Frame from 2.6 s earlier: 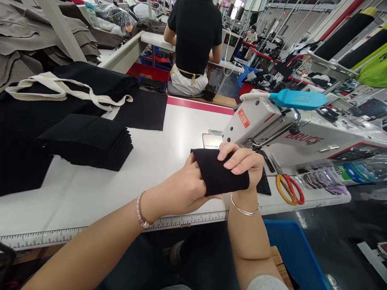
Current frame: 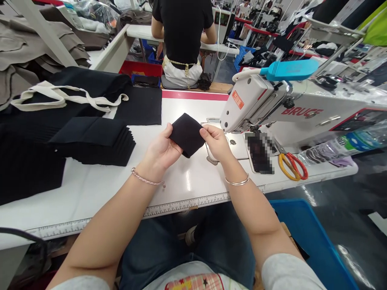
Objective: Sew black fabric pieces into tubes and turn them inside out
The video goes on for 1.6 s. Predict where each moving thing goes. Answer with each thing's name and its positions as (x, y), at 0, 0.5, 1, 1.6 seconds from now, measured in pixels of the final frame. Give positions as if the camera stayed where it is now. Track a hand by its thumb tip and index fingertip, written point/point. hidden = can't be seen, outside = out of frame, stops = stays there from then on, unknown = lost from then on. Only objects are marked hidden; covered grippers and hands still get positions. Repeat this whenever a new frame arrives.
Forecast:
left hand: (169, 124)/(182, 122) (175, 125)/(189, 118) unknown

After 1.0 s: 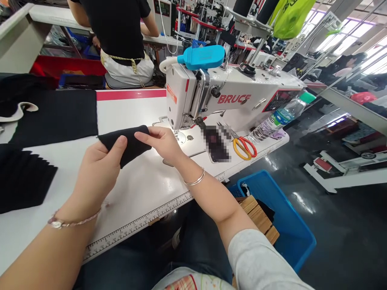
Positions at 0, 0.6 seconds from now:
right hand: (132, 132)/(146, 143) (131, 136)/(133, 138)

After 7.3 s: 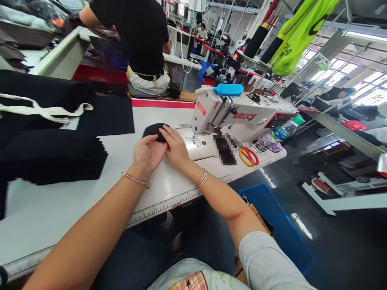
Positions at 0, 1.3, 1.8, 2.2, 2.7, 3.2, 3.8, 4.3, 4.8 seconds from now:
small black fabric tube: (155, 132) (175, 169) (175, 170) (177, 170) (177, 172) stops
right hand: (167, 142)/(159, 130) (186, 174)/(174, 168) (187, 174)/(175, 169) (187, 175)/(178, 171) (190, 178)/(181, 175) (191, 180)/(183, 181) (192, 182)/(184, 180) (190, 192)/(186, 180) (190, 188)/(186, 181)

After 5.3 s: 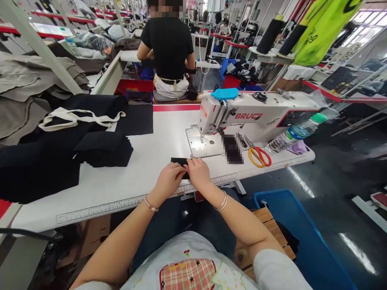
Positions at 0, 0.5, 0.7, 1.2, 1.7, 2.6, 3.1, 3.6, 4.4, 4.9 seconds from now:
left hand: (184, 171)/(187, 173) (183, 170)/(184, 159) (183, 170)/(184, 161) (183, 173)/(183, 160) (182, 174)/(183, 161) (181, 173)/(188, 163) (180, 176)/(189, 165) stops
right hand: (186, 164)/(188, 163) (187, 169)/(182, 159) (187, 169)/(183, 159) (187, 167)/(183, 158) (187, 167)/(184, 158) (191, 170)/(189, 160) (195, 172)/(193, 161) (195, 173)/(194, 163) (191, 188)/(194, 172) (192, 171)/(193, 172)

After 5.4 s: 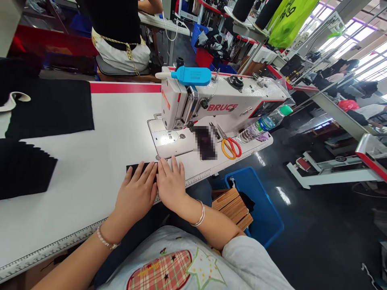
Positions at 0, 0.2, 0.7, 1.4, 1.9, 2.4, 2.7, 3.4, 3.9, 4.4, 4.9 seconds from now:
left hand: (156, 184)/(157, 165) (156, 183)/(158, 165) (156, 183)/(159, 164) (156, 182)/(158, 163) (155, 182)/(159, 163) (150, 188)/(152, 166) (146, 191)/(146, 167) (134, 182)/(141, 165) (127, 179)/(138, 166) (130, 179)/(142, 162) (129, 180)/(139, 166)
right hand: (157, 176)/(158, 161) (157, 175)/(158, 160) (158, 178)/(161, 161) (159, 190)/(160, 172) (158, 193)/(159, 175) (134, 188)/(141, 165) (131, 191)/(142, 164) (138, 187)/(140, 166) stops

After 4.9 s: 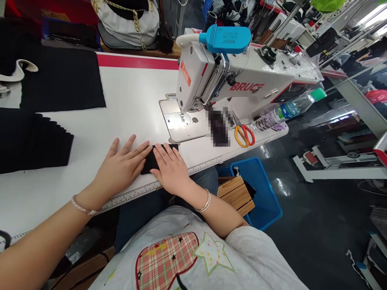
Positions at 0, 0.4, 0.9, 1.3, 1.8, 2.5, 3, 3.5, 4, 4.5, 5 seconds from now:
left hand: (144, 160)/(153, 148) (142, 162)/(148, 153) (142, 164)/(147, 161) (144, 163)/(145, 162) (147, 179)/(153, 163) (133, 182)/(145, 165) (152, 172)/(154, 168) (151, 175)/(159, 170) (157, 178)/(164, 166) (159, 174)/(168, 164) (157, 173)/(165, 163)
right hand: (150, 169)/(154, 149) (150, 169)/(154, 149) (150, 169)/(154, 150) (150, 169)/(154, 149) (151, 169)/(154, 149) (151, 167)/(153, 149) (156, 170)/(151, 161) (162, 171)/(155, 167) (168, 175)/(157, 166) (175, 111)/(194, 128) (159, 143)/(176, 145)

